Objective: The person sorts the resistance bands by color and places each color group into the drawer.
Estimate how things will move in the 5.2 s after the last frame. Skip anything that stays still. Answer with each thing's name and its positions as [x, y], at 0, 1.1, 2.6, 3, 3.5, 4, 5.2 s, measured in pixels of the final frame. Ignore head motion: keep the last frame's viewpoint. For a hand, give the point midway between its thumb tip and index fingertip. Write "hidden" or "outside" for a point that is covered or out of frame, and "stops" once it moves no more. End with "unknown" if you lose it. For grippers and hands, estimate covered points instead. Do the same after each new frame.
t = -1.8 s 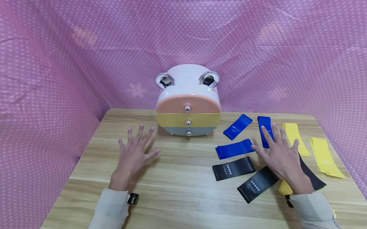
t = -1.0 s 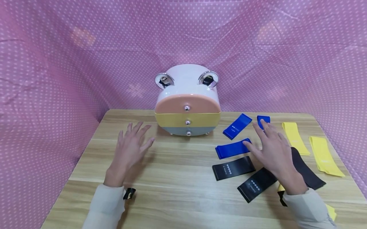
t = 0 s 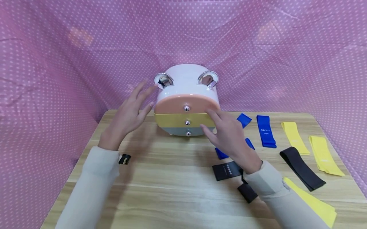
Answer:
peach pink drawer: [187, 105] [186, 105] [187, 114] [187, 120] stops
left hand: [153, 94] [161, 84] stops
right hand: [200, 118] [181, 110] [180, 123] [180, 132] [179, 136] [180, 137] [234, 149]

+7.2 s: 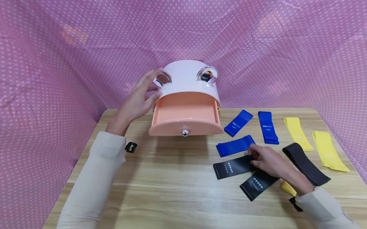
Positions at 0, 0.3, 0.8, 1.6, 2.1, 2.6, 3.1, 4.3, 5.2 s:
black printed resistance band: [234, 166] [234, 166] [233, 164] [243, 149] [253, 120] [240, 97] [197, 92] [165, 105] [190, 112]
right hand: [246, 159] [246, 157] [242, 154] [247, 140] [259, 107] [249, 78] [201, 74] [168, 88] [205, 102]

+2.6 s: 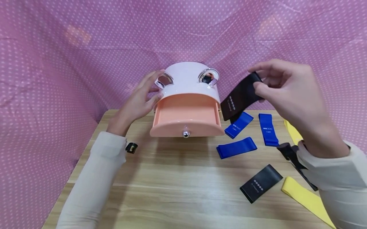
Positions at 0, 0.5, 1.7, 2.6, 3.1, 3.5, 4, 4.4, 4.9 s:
black printed resistance band: [241, 97] [199, 92] [167, 105] [192, 113] [188, 114] stops
right hand: [249, 79] [203, 75] [170, 89] [206, 103] [202, 108] [201, 108] [221, 105] [243, 120] [260, 141]

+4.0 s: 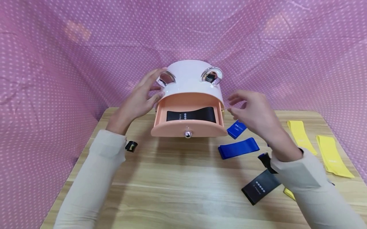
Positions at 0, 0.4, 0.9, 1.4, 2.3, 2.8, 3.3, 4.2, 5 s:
black printed resistance band: [261, 186] [261, 186] [261, 186] [261, 186] [269, 192] [268, 191] [268, 190] [267, 188] [275, 176]
right hand: [225, 106] [248, 121] [264, 143] [269, 156] [269, 171] [268, 171] [267, 170] [266, 167] [268, 151]

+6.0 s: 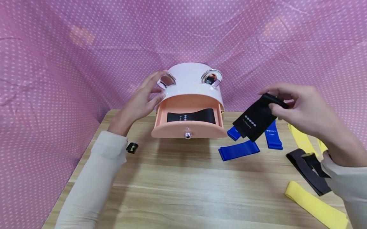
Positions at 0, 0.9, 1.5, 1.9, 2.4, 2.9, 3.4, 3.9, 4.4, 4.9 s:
black printed resistance band: [257, 117] [222, 93] [181, 98] [173, 105] [183, 114] [186, 115] stops
right hand: [264, 100] [226, 76] [178, 85] [174, 91] [191, 104] [197, 108] [205, 105] [220, 111] [244, 124] [268, 137]

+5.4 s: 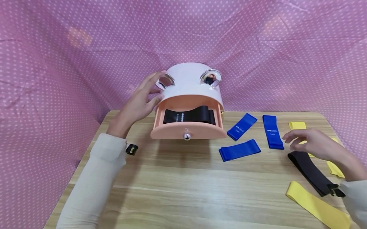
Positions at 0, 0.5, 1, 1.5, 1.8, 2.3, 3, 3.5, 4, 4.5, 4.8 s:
plain black resistance band: [311, 172] [311, 172] [313, 173] [309, 170] [302, 164] [290, 151] hidden [266, 117] [248, 97] [210, 92] [190, 95]
right hand: [284, 144] [292, 150] [290, 152] [289, 151] [289, 146] [289, 138] [284, 121] [274, 102] [254, 80] [213, 74] [191, 80]

